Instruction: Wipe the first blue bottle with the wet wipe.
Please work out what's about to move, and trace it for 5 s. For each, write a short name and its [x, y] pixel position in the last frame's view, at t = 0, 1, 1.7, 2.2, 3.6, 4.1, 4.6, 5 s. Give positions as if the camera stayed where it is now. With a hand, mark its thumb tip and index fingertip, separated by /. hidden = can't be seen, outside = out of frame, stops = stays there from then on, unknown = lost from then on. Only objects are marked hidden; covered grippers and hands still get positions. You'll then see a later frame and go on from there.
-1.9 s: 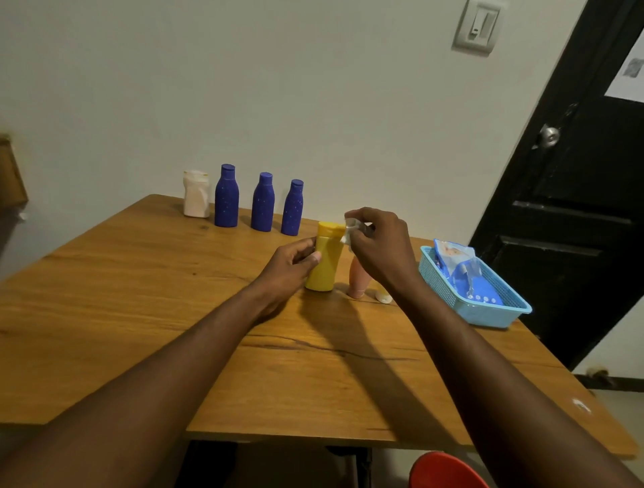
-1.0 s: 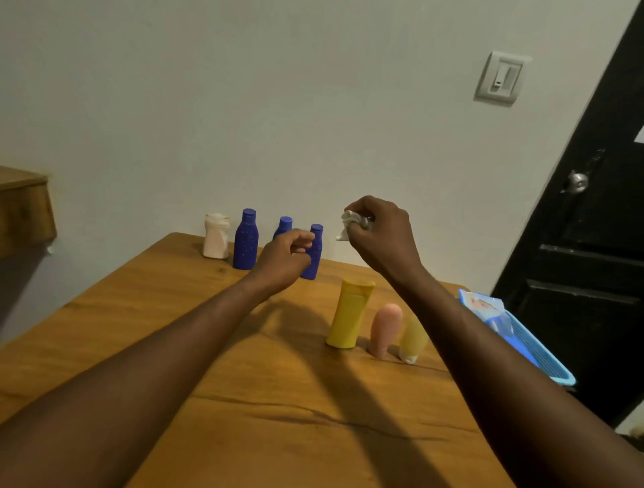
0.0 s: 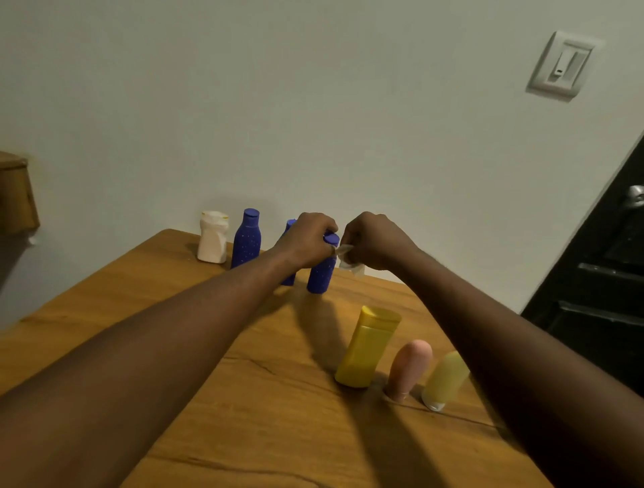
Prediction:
blue plastic bottle: [323, 267] [272, 388] [265, 373] [265, 378] [255, 388] [251, 381] [249, 367] [254, 355]
white wet wipe: [348, 258] [289, 370] [271, 320] [278, 323] [260, 368] [249, 387] [253, 394] [238, 393]
left hand: [327, 248]/[330, 240] [278, 320]/[283, 311] [262, 317]/[273, 308] [265, 319]/[276, 310] [261, 321]/[270, 310] [254, 315]/[258, 307] [245, 306]/[250, 302] [252, 312]/[256, 304]
right hand: [349, 257]/[345, 249] [288, 378]/[285, 361] [279, 343]/[269, 320] [288, 352]/[280, 324] [270, 376]/[262, 376] [255, 388]/[253, 386] [256, 385]/[254, 390] [243, 403]/[238, 397]

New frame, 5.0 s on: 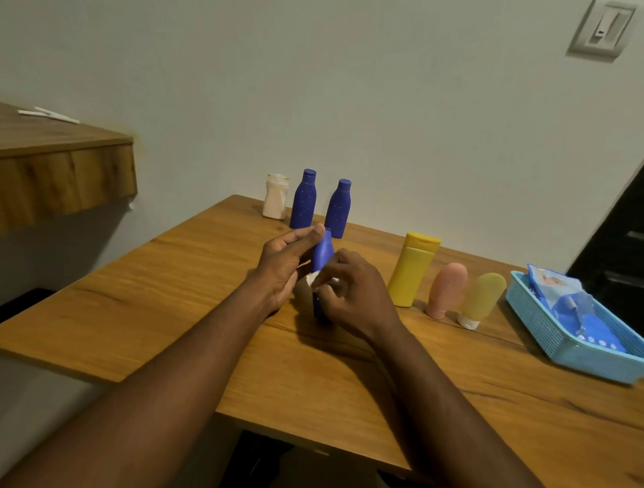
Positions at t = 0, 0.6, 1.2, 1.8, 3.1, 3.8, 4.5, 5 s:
blue plastic bottle: [322, 262] [321, 260] [319, 262] [323, 267] [339, 286] stops
white wet wipe: [314, 279] [316, 281] [328, 284] [330, 271] [345, 249] [349, 254] [339, 256] [349, 257]
left hand: [321, 230]/[322, 229] [316, 228]/[318, 228] [308, 226]/[308, 223] [315, 226]/[316, 224] [331, 237]/[336, 232] [334, 239]/[336, 234] [331, 235]/[330, 233] [332, 235]/[337, 232]
right hand: [319, 284]/[313, 284] [322, 290]/[313, 285] [326, 284]/[325, 278] [326, 272]/[327, 264] [350, 251]/[353, 224] [351, 250]/[348, 241] [346, 256]/[342, 248] [354, 251]/[352, 244]

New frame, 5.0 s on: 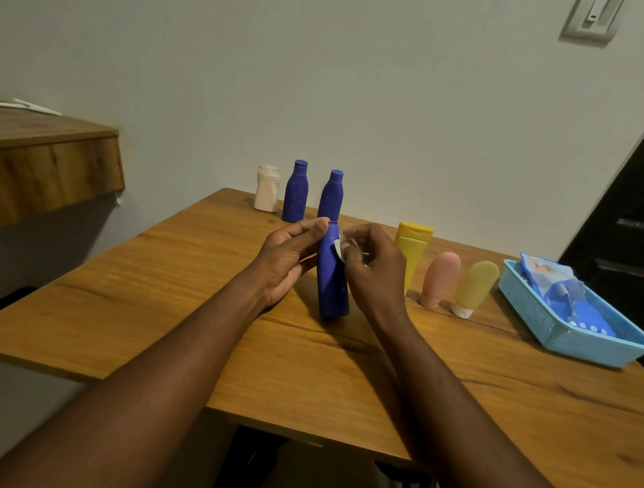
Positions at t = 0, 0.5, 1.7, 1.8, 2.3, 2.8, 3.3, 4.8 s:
blue plastic bottle: [332, 274] [333, 274] [324, 271] [321, 267] [321, 266] [327, 265] stops
left hand: [324, 226]/[330, 223] [323, 226]/[332, 225] [334, 231]/[338, 226] [330, 230]/[335, 226] [328, 230]/[332, 224] [328, 231]/[335, 229] [326, 231]/[339, 232] [329, 231]/[340, 234]

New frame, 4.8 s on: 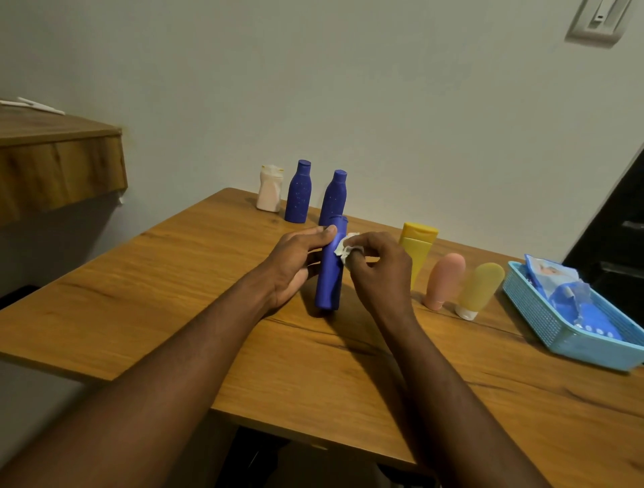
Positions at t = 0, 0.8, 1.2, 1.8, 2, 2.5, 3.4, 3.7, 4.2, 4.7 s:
blue plastic bottle: [331, 266] [329, 266] [330, 265] [332, 265] [322, 258] [319, 255] [307, 249] [309, 248] [303, 236] [301, 238]
white wet wipe: [346, 247] [333, 255] [340, 243] [341, 236] [322, 257] [328, 249] [330, 286] [325, 264] [337, 260] [335, 260]
left hand: [334, 231]/[344, 235] [329, 231]/[338, 234] [330, 231]/[342, 233] [328, 231]/[340, 233] [320, 227]/[329, 232] [313, 225]/[321, 228] [296, 220]/[298, 220] [298, 222]/[297, 223] [283, 213]/[283, 222] [281, 217]/[282, 226]
right hand: [351, 249]/[346, 244] [337, 255]/[329, 256] [347, 248]/[339, 236] [348, 251]/[337, 233] [327, 265]/[314, 260] [332, 259]/[331, 241] [334, 276]/[327, 266] [335, 267]/[325, 253] [336, 264]/[338, 251] [334, 266]/[336, 257]

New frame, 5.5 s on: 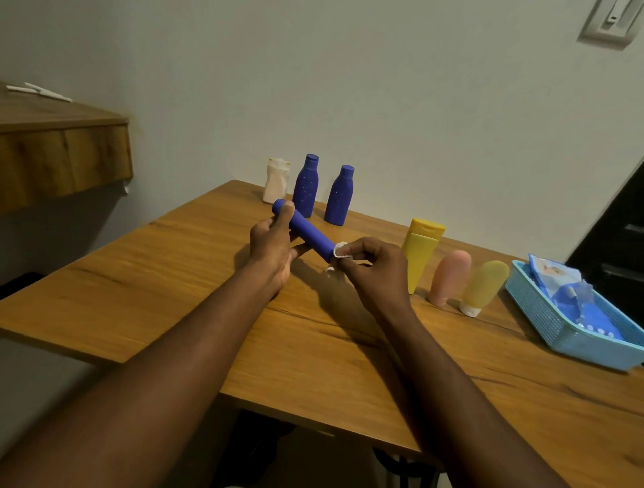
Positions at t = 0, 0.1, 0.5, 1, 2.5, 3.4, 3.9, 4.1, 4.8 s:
blue plastic bottle: [308, 232] [305, 232] [307, 234] [311, 235] [338, 253] [344, 252] [344, 254] [340, 260] [345, 255]
white wet wipe: [338, 255] [334, 253] [336, 257] [347, 268] [354, 238] [374, 211] [353, 214] [341, 223] [346, 218]
left hand: [290, 208]/[289, 214] [287, 209]/[287, 214] [291, 210]/[290, 217] [294, 210]/[294, 218] [340, 219]/[348, 219] [360, 234]/[342, 214] [358, 239]/[350, 213] [351, 237]/[349, 214] [357, 240]/[350, 213]
right hand: [340, 258]/[339, 250] [336, 256]/[336, 248] [338, 257]/[338, 252] [347, 258]/[349, 252] [359, 240]/[354, 229] [380, 213]/[389, 201] [367, 223]/[361, 211] [357, 232]/[349, 220] [366, 229]/[356, 216]

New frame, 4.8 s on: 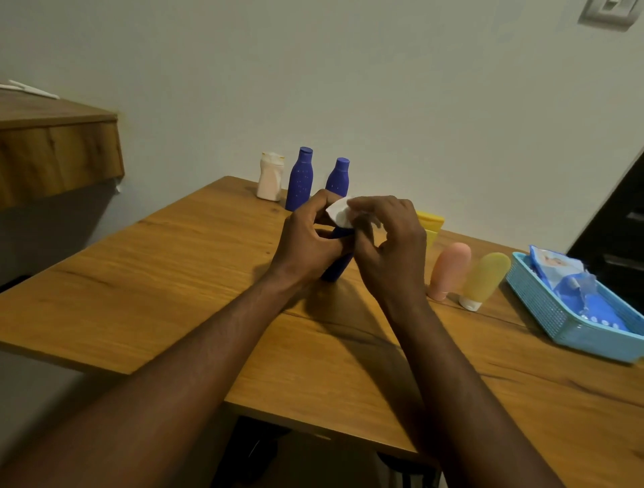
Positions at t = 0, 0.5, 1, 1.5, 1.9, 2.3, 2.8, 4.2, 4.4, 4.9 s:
white wet wipe: [340, 211] [342, 207] [350, 203] [348, 198] [371, 200] [376, 211] [367, 218] [366, 210] [365, 210] [362, 223]
left hand: [353, 234]/[344, 206] [352, 233]/[343, 201] [352, 231]/[342, 206] [350, 230]/[341, 204] [360, 230]/[342, 207] [357, 227]/[338, 204] [356, 225]/[343, 199] [347, 221]/[344, 206] stops
right hand: [361, 222]/[351, 209] [357, 222]/[354, 204] [359, 219]/[355, 199] [356, 222]/[349, 200] [375, 213]/[372, 192] [377, 214]/[372, 200] [374, 219]/[369, 211] [368, 216]/[368, 208] [368, 214]/[369, 206] [366, 224]/[364, 221]

